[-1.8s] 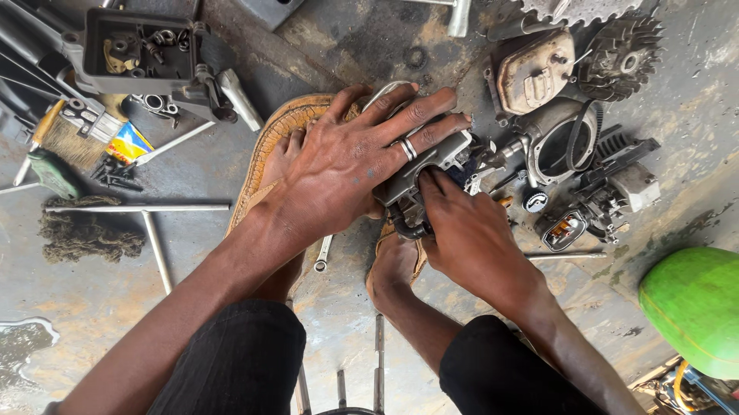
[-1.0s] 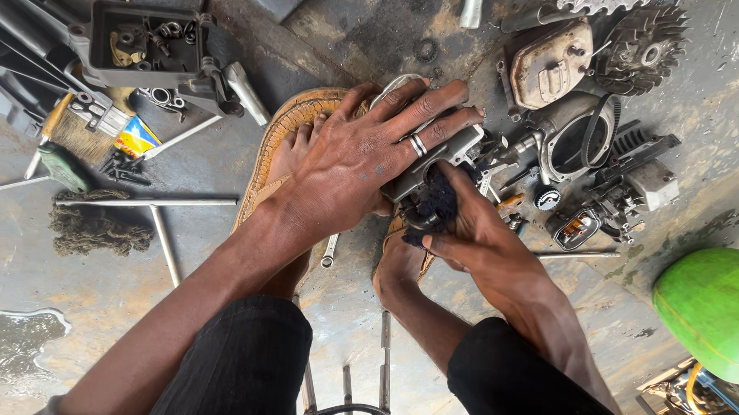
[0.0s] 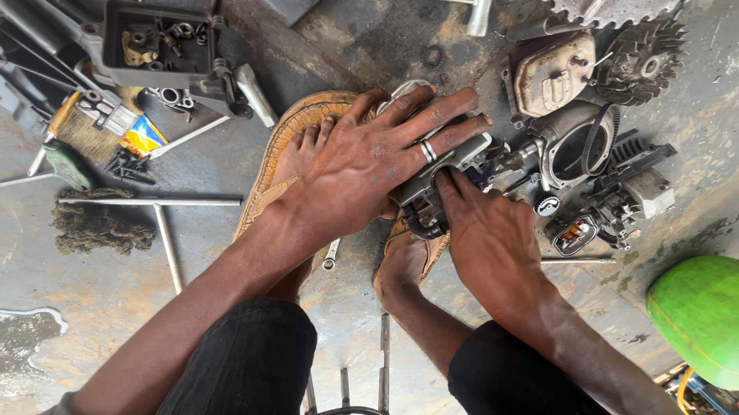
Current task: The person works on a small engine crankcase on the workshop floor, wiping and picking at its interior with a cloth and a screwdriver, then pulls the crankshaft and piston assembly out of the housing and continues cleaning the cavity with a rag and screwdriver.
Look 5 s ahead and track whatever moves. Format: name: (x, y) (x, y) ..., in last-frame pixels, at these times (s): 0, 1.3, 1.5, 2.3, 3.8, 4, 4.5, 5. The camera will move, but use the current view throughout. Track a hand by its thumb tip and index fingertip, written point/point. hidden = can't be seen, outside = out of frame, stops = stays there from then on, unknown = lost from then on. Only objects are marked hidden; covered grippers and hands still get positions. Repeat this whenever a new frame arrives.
dark navy rag: (471, 182) (501, 219) (574, 235) (609, 237) (510, 230) (474, 226) (512, 228) (441, 197)
left hand: (398, 192)/(482, 120) (399, 205)/(485, 123) (401, 208)/(483, 124) (396, 212)/(483, 124) (417, 219)/(496, 121) (407, 219)/(491, 123) (400, 217)/(485, 125) (403, 210)/(487, 122)
right hand: (459, 208)/(446, 175) (521, 253)/(490, 194) (558, 264)/(569, 215) (626, 256)/(619, 218) (501, 230)/(516, 213) (478, 219)/(478, 199) (506, 233)/(517, 204) (449, 209)/(453, 175)

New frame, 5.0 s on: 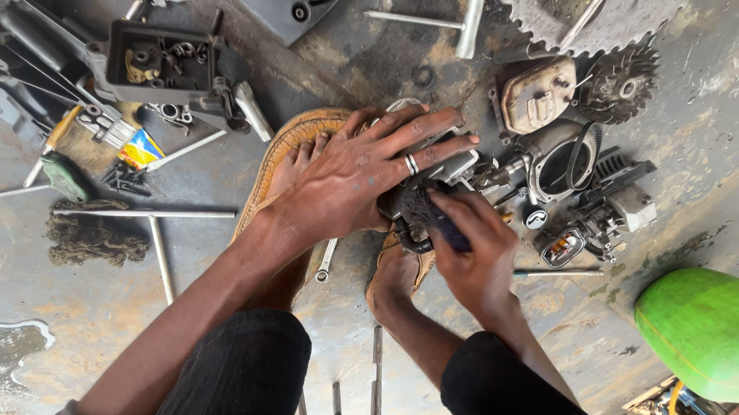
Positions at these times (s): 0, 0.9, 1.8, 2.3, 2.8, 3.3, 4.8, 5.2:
dark navy rag: (430, 212) (448, 192) (440, 178) (449, 176) (449, 176) (449, 176) (455, 187) (447, 178)
green-handled screwdriver: (584, 21) (584, 21) (584, 21) (584, 21) (584, 21) (649, 6) (561, 263) (489, 234)
small metal engine crankcase: (427, 174) (427, 177) (424, 170) (429, 168) (433, 158) (421, 157) stops
left hand: (393, 224)/(471, 142) (389, 214)/(472, 141) (401, 184)/(432, 106) (407, 178)/(420, 109) (396, 171)/(429, 96) (420, 166)/(441, 87) (400, 228)/(422, 101) (405, 180)/(419, 115)
right hand: (438, 223)/(440, 191) (437, 216)/(421, 178) (411, 191)/(416, 164) (469, 114)/(457, 101) (544, 106)/(539, 94) (571, 175)/(564, 165) (581, 274)/(609, 240) (495, 247)/(517, 228)

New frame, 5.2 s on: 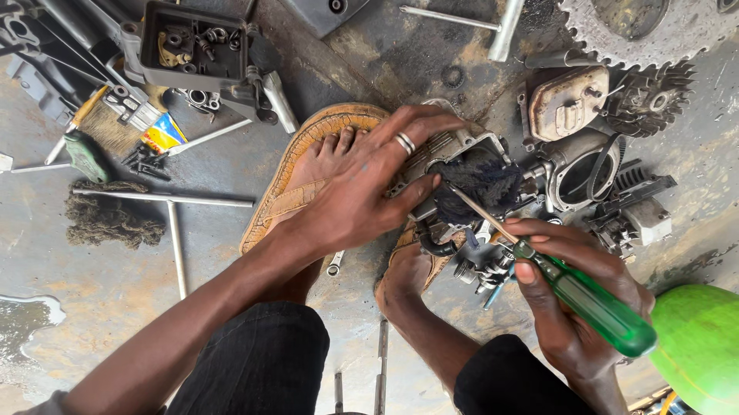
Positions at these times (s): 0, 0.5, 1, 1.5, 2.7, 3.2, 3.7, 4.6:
dark navy rag: (478, 189) (481, 189) (474, 189) (471, 186) (477, 181) (477, 173) (475, 179) (485, 174)
green-handled screwdriver: (533, 256) (567, 277) (548, 263) (509, 261) (506, 245) (480, 226) (516, 261) (476, 227)
left hand: (438, 189)/(460, 126) (442, 189)/(464, 121) (422, 207)/(454, 130) (427, 194)/(451, 129) (431, 191)/(463, 123) (434, 188)/(467, 120) (427, 186)/(456, 119) (445, 190)/(474, 121)
right hand: (526, 263)/(551, 247) (566, 285)/(598, 276) (544, 267)/(578, 248) (486, 259)/(499, 241) (486, 241)/(491, 226) (465, 225)/(474, 209) (507, 252)/(518, 237) (463, 223)/(462, 193)

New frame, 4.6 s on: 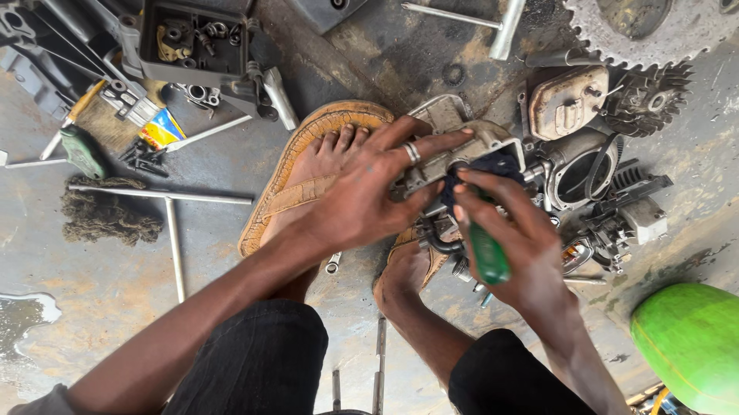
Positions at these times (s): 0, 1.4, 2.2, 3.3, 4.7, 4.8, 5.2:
dark navy rag: (485, 173) (470, 178) (471, 174) (466, 179) (460, 183) stops
green-handled screwdriver: (477, 225) (540, 234) (500, 235) (515, 244) (643, 308) (587, 272) (578, 319)
left hand: (445, 188)/(475, 120) (409, 186)/(454, 113) (413, 185)/(465, 108) (412, 181)/(460, 106) (411, 185)/(454, 109) (408, 187)/(454, 111) (414, 182)/(461, 104)
right hand: (463, 221)/(462, 191) (529, 231)/(550, 218) (489, 249)/(498, 239) (497, 235)/(515, 219) (599, 303)/(623, 281) (557, 244)/(576, 220) (554, 330)/(558, 285)

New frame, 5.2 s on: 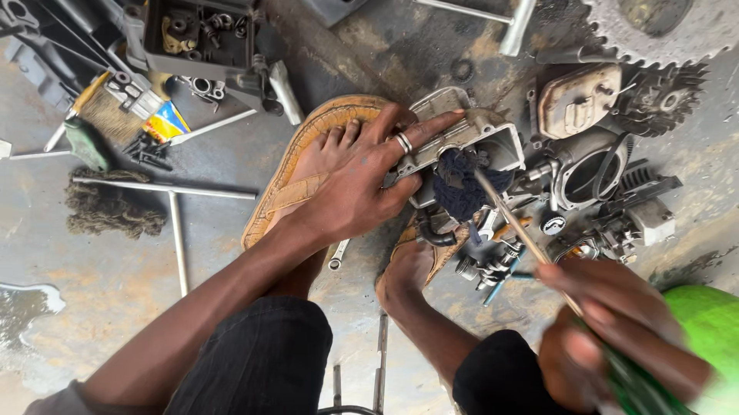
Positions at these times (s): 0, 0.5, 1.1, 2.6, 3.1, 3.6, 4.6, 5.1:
green-handled screwdriver: (583, 323) (607, 337) (533, 274) (579, 304) (561, 312) (584, 317) (590, 289) (589, 279)
right hand: (559, 333)/(564, 289) (557, 312)/(540, 259) (526, 278)/(536, 240) (523, 285)/(516, 225) (503, 283)/(510, 223) (537, 304)/(546, 262) (582, 295)/(577, 244) (570, 294)/(563, 258)

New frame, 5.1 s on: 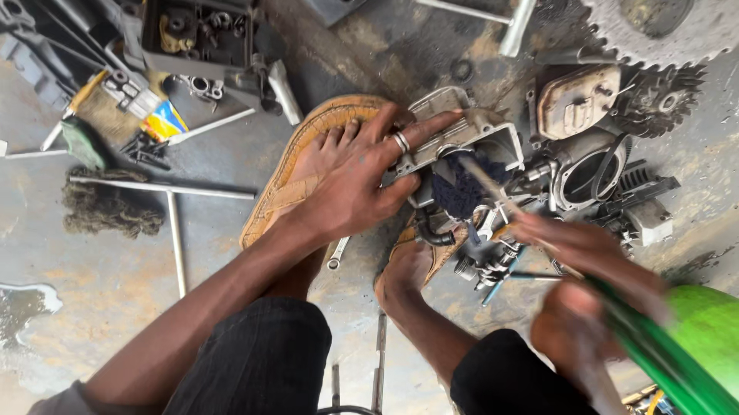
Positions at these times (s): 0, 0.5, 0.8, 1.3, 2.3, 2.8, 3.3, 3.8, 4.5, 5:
green-handled screwdriver: (589, 282) (562, 264) (538, 244) (528, 251) (555, 247) (545, 245) (550, 239) (529, 240) (491, 271) (590, 205)
left hand: (421, 183)/(465, 102) (421, 181)/(471, 99) (423, 182)/(467, 105) (425, 179)/(476, 99) (420, 184)/(471, 100) (426, 184)/(458, 105) (446, 169)/(452, 98) (458, 165)/(457, 95) (445, 168)/(470, 89) (412, 182)/(448, 115)
right hand: (570, 298)/(563, 261) (525, 262)/(530, 230) (522, 226)/(515, 202) (500, 244)/(506, 224) (527, 239)/(520, 208) (514, 234)/(514, 216) (520, 219)/(519, 203) (499, 223)/(502, 210) (470, 238)/(479, 222) (564, 200)/(534, 180)

